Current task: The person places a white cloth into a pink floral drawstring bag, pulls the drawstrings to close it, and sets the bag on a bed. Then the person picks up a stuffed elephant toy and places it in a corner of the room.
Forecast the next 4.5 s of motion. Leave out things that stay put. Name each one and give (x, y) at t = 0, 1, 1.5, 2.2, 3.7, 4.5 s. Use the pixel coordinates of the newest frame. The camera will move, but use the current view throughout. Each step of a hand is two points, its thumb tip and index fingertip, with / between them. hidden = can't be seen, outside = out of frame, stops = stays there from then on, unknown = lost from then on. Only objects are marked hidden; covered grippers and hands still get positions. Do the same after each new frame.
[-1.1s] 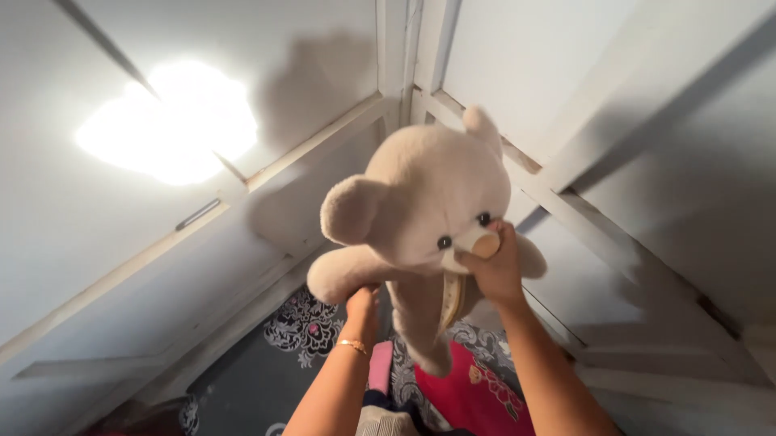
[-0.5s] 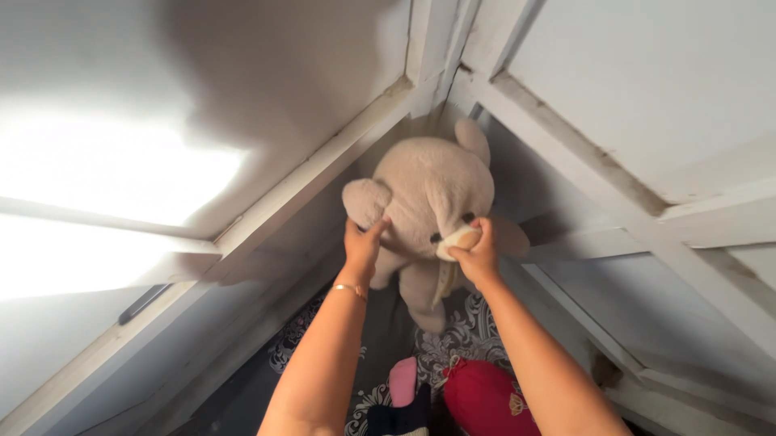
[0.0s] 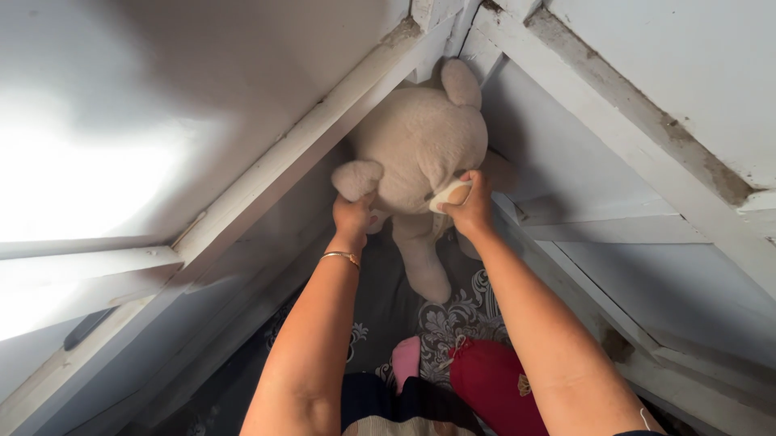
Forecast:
beige plush teddy bear: (421, 179) (432, 187) (515, 216) (409, 186) (426, 221) (426, 221)
left hand: (372, 188)/(359, 181) (405, 224)/(412, 216) (413, 241)/(431, 234) (352, 202)/(351, 195) (419, 406)/(379, 365) outside
right hand: (438, 207)/(464, 177) (456, 209)/(452, 199) (566, 262)/(605, 241) (434, 209)/(452, 200) (557, 383)/(546, 360) outside

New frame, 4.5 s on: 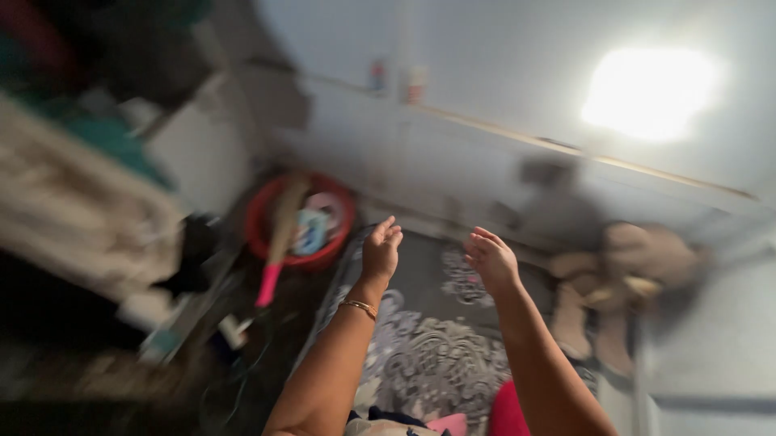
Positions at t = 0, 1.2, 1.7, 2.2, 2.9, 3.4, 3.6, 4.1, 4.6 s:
left hand: (398, 233)/(393, 218) outside outside outside outside outside outside outside outside
right hand: (478, 239)/(475, 230) (20, 374)/(12, 377) outside outside outside outside outside outside outside

